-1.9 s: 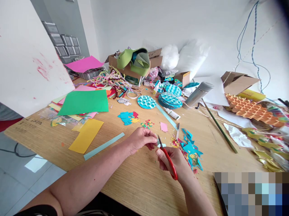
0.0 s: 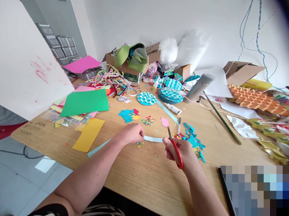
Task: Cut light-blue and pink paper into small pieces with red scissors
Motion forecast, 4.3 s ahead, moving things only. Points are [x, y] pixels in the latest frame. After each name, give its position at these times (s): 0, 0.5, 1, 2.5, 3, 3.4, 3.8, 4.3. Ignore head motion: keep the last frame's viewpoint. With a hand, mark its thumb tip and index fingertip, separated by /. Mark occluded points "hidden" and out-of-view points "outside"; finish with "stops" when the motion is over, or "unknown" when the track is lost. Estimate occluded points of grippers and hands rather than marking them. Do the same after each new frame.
red-handled scissors: [176, 148] [176, 146] [173, 146] hidden hidden hidden [182, 181] [178, 176]
light-blue paper strip: [154, 139] [155, 139] [155, 136] hidden hidden hidden [154, 155] [142, 146]
left hand: [141, 141]/[143, 141] [143, 142]/[145, 138] [146, 136]/[147, 136] unknown
right hand: [160, 139]/[167, 153] [161, 136]/[168, 151] [158, 138]/[164, 147] unknown

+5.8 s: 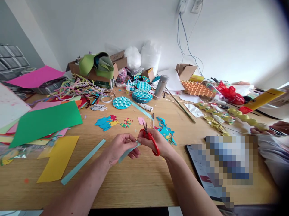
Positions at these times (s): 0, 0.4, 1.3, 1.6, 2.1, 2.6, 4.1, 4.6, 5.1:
red-handled scissors: [149, 139] [144, 145] [140, 149] stops
light-blue paper strip: [128, 152] [124, 143] [131, 152] [130, 154] [130, 153] [130, 153] [123, 151] [125, 152] [122, 151]
left hand: [140, 141]/[137, 143] [131, 131]/[128, 133] [132, 135]/[130, 136] stops
right hand: [137, 140]/[141, 143] [133, 140]/[136, 149] [128, 144]/[134, 154] [128, 144]/[135, 156] stops

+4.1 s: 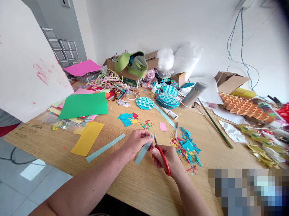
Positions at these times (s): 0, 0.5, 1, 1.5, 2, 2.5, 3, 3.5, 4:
red-handled scissors: [162, 156] [162, 156] [163, 156] [163, 156] [163, 156] [163, 157] [164, 159] [165, 161] [166, 162]
light-blue paper strip: [143, 151] [145, 153] [142, 151] [137, 153] [140, 151] [135, 153] [134, 152] stops
right hand: [149, 150]/[154, 159] [148, 150]/[154, 159] [149, 149]/[154, 160] [149, 150]/[155, 160] [149, 151]/[155, 161] [149, 151]/[156, 162] [149, 154]/[157, 164] [150, 158]/[160, 168] [151, 159]/[160, 168]

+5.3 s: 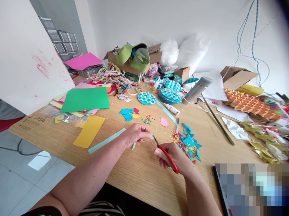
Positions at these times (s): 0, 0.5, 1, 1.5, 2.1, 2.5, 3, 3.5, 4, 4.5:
red-handled scissors: [166, 155] [171, 154] [172, 153] [165, 152] [165, 150] [164, 151] stops
light-blue paper strip: [135, 145] [151, 131] [155, 127] [145, 122] [145, 122] [145, 121] [144, 121] [141, 121] stops
left hand: [154, 136]/[150, 137] [149, 119]/[146, 125] [160, 131]/[158, 135] [158, 132]/[154, 131] [155, 128]/[149, 128] [155, 128]/[151, 129] [155, 129]/[151, 124] [155, 131]/[152, 127] stops
right hand: [151, 151]/[160, 162] [159, 146]/[162, 159] [166, 142]/[162, 158] [152, 144]/[155, 156] [152, 143]/[157, 155] [150, 144]/[157, 158] [150, 143]/[156, 156] [149, 143]/[154, 156] stops

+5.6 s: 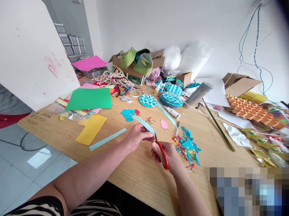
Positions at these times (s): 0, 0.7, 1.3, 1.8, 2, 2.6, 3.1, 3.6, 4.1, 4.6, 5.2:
light-blue paper strip: [145, 124] [149, 125] [150, 126] [151, 127] [152, 127] [154, 129] [155, 130] [156, 131] [157, 133] [157, 133] [164, 133]

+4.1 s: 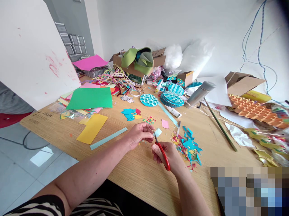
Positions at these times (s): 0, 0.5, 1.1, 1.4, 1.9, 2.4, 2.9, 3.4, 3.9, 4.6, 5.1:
light-blue paper strip: [158, 133] [158, 133] [165, 132] [162, 135] [164, 133] [165, 131] [164, 134] [168, 135] [165, 135] [166, 138] [174, 142]

